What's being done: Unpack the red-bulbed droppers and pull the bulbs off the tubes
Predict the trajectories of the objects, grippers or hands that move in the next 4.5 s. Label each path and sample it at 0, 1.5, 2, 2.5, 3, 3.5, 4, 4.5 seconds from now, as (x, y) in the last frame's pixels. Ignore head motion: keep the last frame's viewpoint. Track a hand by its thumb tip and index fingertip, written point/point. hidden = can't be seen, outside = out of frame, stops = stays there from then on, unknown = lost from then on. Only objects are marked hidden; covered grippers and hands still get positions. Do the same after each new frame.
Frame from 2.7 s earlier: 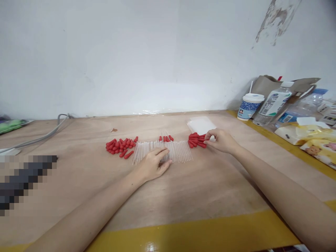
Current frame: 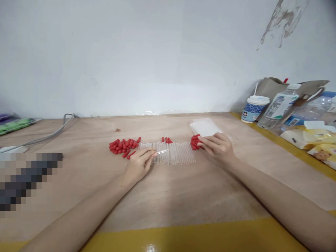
red rubber bulb: (199, 145) (205, 140) hidden hidden hidden hidden hidden hidden
clear dropper tube: (161, 152) (181, 149) (181, 149) hidden hidden hidden hidden hidden
red rubber bulb: (170, 141) (170, 141) (170, 141) (169, 141) (181, 151) (181, 157) (180, 164) (178, 171)
clear dropper tube: (174, 152) (174, 152) (174, 152) (173, 152) (172, 150) (170, 165) (169, 170) (168, 171)
left hand: (154, 155)/(157, 154) (160, 161)/(162, 155) (159, 161)/(161, 156) (159, 161)/(162, 153) (160, 159)/(167, 150) (169, 168)/(170, 166) (166, 173)/(170, 173) (163, 175)/(168, 174)
right hand: (199, 144)/(196, 141) (208, 135)/(210, 138) (182, 145)/(181, 139) (170, 141)/(172, 141) (183, 153)/(180, 150) (175, 168)/(173, 165) (176, 172)/(173, 169) (181, 173)/(175, 171)

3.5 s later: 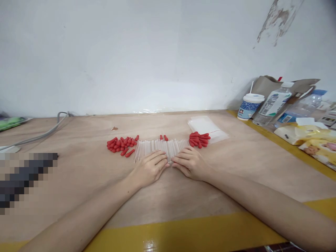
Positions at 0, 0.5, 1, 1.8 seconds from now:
red rubber bulb: (180, 154) (179, 161) (178, 168) (209, 130)
clear dropper tube: (169, 162) (169, 167) (168, 168) (179, 150)
left hand: (168, 166)/(169, 163) (166, 170)/(169, 170) (163, 172)/(167, 171) (177, 143)/(182, 143)
right hand: (174, 165)/(172, 162) (175, 169)/(172, 166) (180, 170)/(174, 168) (212, 132)/(209, 129)

